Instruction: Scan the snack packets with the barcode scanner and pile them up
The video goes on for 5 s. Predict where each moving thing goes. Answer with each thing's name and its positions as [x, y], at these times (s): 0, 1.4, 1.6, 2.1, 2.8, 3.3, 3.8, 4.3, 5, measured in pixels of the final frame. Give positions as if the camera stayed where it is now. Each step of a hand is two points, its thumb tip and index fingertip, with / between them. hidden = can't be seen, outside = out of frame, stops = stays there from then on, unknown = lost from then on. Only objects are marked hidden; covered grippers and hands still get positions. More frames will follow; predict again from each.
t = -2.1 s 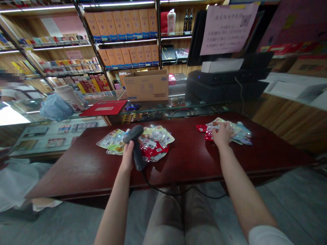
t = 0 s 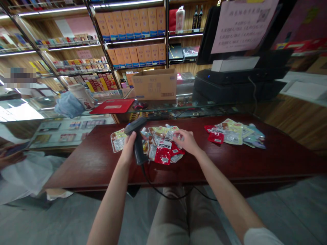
gray barcode scanner: hidden [164, 152] [176, 155] [176, 157] [163, 151] [163, 151] [163, 151] [161, 151] [166, 152]
red snack packet: [165, 152] [202, 135] [203, 134] [202, 135] [218, 134] [214, 132] stops
yellow snack packet: hidden hidden hidden [177, 135] [177, 135] [177, 135] [172, 131] [189, 125] [190, 120]
right hand: [172, 138]/[172, 136] [203, 128]/[205, 126] [204, 129]/[205, 127] [205, 130]/[206, 127] [226, 134]/[237, 128] [210, 134]/[211, 127] [176, 136]/[179, 129] [190, 128]/[194, 126] [191, 126]/[193, 125]

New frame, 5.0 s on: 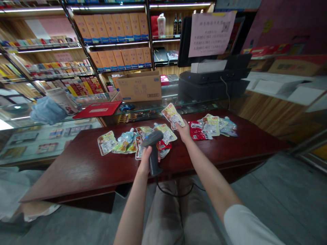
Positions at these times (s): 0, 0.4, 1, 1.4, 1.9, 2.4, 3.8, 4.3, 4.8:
gray barcode scanner: [153, 148] [154, 148] [153, 148] [153, 148] [149, 148] [147, 147] [153, 149] [159, 152] [155, 150]
yellow snack packet: [173, 116] [173, 116] [177, 115] [206, 122] stops
yellow snack packet: [166, 133] [166, 133] [166, 133] [166, 133] [166, 133] [166, 133] [179, 121] stops
left hand: [151, 145]/[159, 145] [152, 146]/[160, 149] [152, 146]/[159, 148] [150, 145]/[158, 148] [145, 144]/[155, 147] [142, 144]/[153, 146] [152, 148]/[159, 148] [159, 149]/[165, 154] [153, 147]/[161, 145]
right hand: [175, 122]/[178, 122] [174, 123]/[178, 122] [178, 122]/[183, 119] [204, 125]/[212, 118] [205, 130]/[210, 127] [176, 129]/[177, 129] [185, 121]/[187, 121] stops

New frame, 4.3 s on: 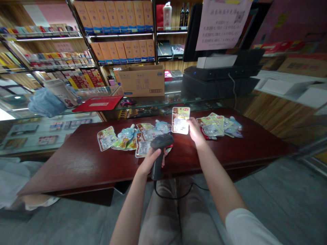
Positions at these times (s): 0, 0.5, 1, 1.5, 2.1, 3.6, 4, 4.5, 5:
gray barcode scanner: [160, 151] [156, 149] [152, 147] [151, 147] [147, 146] [155, 129] [154, 130] [161, 133] [157, 132]
yellow snack packet: [180, 120] [181, 120] [200, 121] [213, 124] stops
light blue spouted pouch: [163, 127] [163, 127] [163, 127] [163, 127] [163, 127] [166, 129] [171, 122] [184, 113] [188, 112]
left hand: [161, 148]/[166, 153] [155, 146]/[163, 144] [148, 144]/[157, 146] [148, 144]/[158, 147] [142, 143]/[152, 143] [154, 124]/[162, 129] [154, 125]/[161, 131] [162, 129]/[163, 135] [156, 127]/[164, 132]
right hand: [186, 120]/[187, 120] [187, 120]/[188, 120] [207, 120]/[209, 114] [217, 125]/[217, 121] [176, 125]/[179, 120] [169, 136]/[171, 130] [173, 131]/[177, 122] [180, 122]/[188, 116] [185, 120]/[194, 113]

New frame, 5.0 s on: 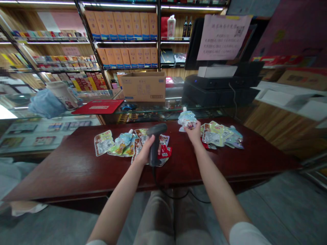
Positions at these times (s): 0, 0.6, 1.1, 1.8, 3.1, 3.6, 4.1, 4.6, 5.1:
gray barcode scanner: [155, 140] [147, 136] [138, 134] [141, 135] [158, 145] [151, 139] [151, 139] [149, 140] [148, 141]
light blue spouted pouch: [188, 120] [209, 128] [209, 130] [209, 130] [209, 130] hidden hidden hidden hidden
red snack packet: hidden [160, 141] [160, 140] [168, 140] [182, 127] [206, 129] [200, 135] [197, 147] [197, 147]
light blue spouted pouch: hidden hidden hidden [158, 143] [158, 143] [158, 143] [158, 143] [159, 145] [172, 140]
left hand: [154, 135]/[162, 139] [145, 130]/[153, 136] [135, 126]/[143, 134] [138, 127]/[145, 135] [160, 140]/[163, 145] [152, 133]/[158, 138] [151, 130]/[158, 137] [147, 130]/[156, 136] [146, 131]/[153, 139]
right hand: [184, 127]/[194, 120] [208, 132]/[214, 126] [161, 139]/[164, 135] [170, 134]/[173, 129] [183, 125]/[187, 121] [209, 126]/[215, 121] [200, 129]/[204, 126] [161, 140]/[165, 135] [173, 135]/[178, 132]

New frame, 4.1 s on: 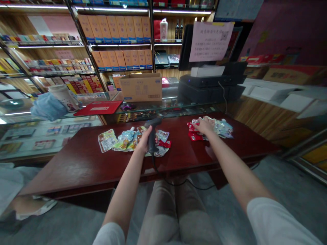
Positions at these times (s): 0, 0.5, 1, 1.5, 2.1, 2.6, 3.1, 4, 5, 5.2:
gray barcode scanner: [152, 133] [150, 134] [149, 135] [151, 135] [164, 136] [164, 136] [158, 134] [154, 133] stops
red snack packet: [195, 125] [191, 130] [191, 130] [191, 130] [191, 130] [191, 130] [191, 130] [186, 125] hidden hidden
light blue spouted pouch: [162, 136] [160, 136] [171, 132] [180, 123] [183, 120] [182, 120] [193, 121] [201, 126] stops
yellow snack packet: hidden hidden [161, 134] [161, 134] [161, 134] [161, 134] [161, 134] [161, 134] [174, 125] [180, 120]
left hand: [152, 125]/[158, 131] [148, 125]/[156, 130] [147, 127]/[154, 133] [150, 127]/[158, 132] [167, 128]/[168, 134] [166, 127]/[168, 134] [156, 125]/[161, 133] [151, 125]/[158, 131] stops
right hand: [195, 124]/[198, 120] [160, 135]/[164, 131] [172, 130]/[175, 127] [180, 125]/[183, 124] [179, 126]/[183, 124] [180, 126]/[183, 123] [194, 123]/[194, 117] [181, 133]/[180, 131] [176, 126]/[177, 124] [177, 126]/[181, 121]

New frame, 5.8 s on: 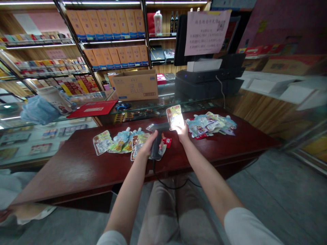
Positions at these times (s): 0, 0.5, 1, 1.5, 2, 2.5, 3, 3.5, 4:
gray barcode scanner: [158, 137] [150, 135] [126, 135] [125, 136] [124, 137] [141, 132] [163, 136] [164, 139] [154, 133]
yellow snack packet: [175, 118] [178, 117] [192, 124] [189, 124] [189, 124] [189, 124] hidden hidden hidden
yellow snack packet: [139, 145] [139, 145] [139, 145] [140, 147] [153, 142] [173, 122] [185, 120] [185, 121] [192, 123]
left hand: [158, 129]/[164, 135] [148, 128]/[155, 134] [123, 127]/[133, 133] [120, 129]/[131, 134] [120, 128]/[131, 133] [140, 123]/[146, 131] [165, 129]/[167, 137] [166, 132]/[168, 139] [153, 125]/[159, 132]
right hand: [174, 126]/[176, 117] [181, 125]/[185, 114] [191, 127]/[196, 120] [142, 146]/[147, 136] [154, 141]/[156, 132] [173, 122]/[176, 116] [185, 120]/[188, 117] [185, 120]/[188, 117] [195, 123]/[204, 116]

